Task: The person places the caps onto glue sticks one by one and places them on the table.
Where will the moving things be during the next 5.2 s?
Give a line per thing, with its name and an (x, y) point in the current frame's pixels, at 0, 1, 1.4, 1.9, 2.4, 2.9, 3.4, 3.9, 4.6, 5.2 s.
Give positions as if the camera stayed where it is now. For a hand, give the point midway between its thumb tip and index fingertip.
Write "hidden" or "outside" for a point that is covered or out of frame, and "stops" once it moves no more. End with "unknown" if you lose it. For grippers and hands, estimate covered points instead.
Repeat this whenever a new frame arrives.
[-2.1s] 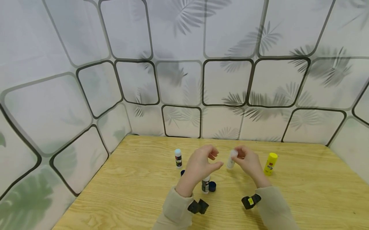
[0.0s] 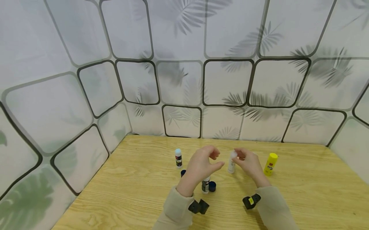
navy blue glue stick: (206, 185) (206, 185) (206, 185) (206, 183) (206, 183) (207, 177) (207, 167) (205, 162) (203, 160) (202, 160)
left hand: (222, 159) (209, 174) (209, 180) (208, 183) (208, 184) (209, 180) (208, 170) (205, 164) (203, 163) (203, 161)

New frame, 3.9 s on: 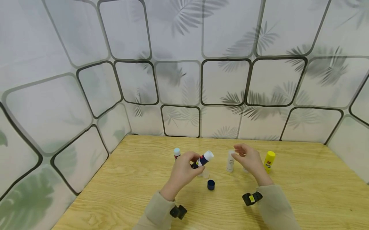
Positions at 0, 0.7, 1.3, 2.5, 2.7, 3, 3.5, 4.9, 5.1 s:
navy blue cap: (211, 185) (211, 185) (211, 185) (211, 186) (211, 186) (211, 186) (212, 185) (218, 168) (219, 165)
right hand: (233, 150) (224, 153) (208, 178) (209, 187) (209, 188) (210, 188) (211, 187) (216, 170) (217, 168)

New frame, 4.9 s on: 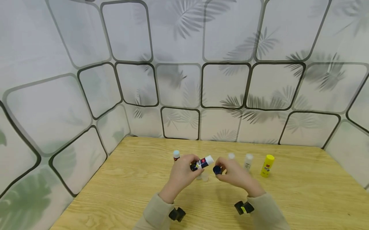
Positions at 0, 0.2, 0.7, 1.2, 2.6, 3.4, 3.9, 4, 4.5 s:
navy blue glue stick: (202, 164) (202, 164) (203, 165) (203, 167) (204, 165) (205, 165) (207, 165) stops
navy blue cap: (217, 170) (218, 167) (219, 165) (218, 164) (214, 162) (214, 160) (215, 158) stops
right hand: (215, 172) (216, 170) (216, 168) (216, 166) (215, 162) (214, 158) stops

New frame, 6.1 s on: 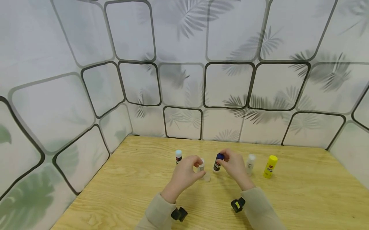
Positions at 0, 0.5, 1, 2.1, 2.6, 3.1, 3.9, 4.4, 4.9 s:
left hand: (204, 168) (204, 168) (204, 168) (203, 168) (203, 168) (204, 162) (203, 160) (202, 168) (203, 168)
right hand: (218, 157) (216, 157) (215, 155) (222, 157) (227, 161) (226, 161) stops

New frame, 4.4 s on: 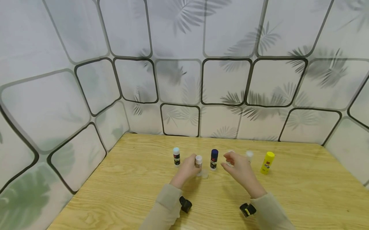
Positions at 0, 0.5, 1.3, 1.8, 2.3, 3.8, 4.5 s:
white glue stick: (199, 165) (199, 166) (201, 155) (198, 153) stops
left hand: (200, 165) (200, 165) (203, 155) (200, 153) (201, 151) (199, 153) (200, 154)
right hand: (222, 160) (222, 160) (222, 160) (221, 160) (219, 161) (202, 173) (206, 176)

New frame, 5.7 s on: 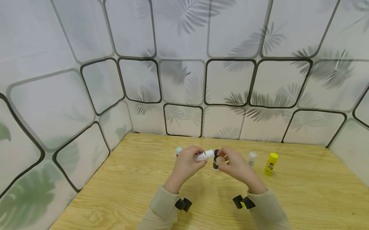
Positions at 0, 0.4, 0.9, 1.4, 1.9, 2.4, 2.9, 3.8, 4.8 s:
translucent cap: (220, 160) (219, 160) (221, 158) (220, 157) (218, 157) (218, 157) (218, 157) (219, 157) (215, 152)
right hand: (217, 160) (216, 159) (217, 157) (220, 156) (218, 157) (218, 155) (218, 155) (219, 156) (231, 162)

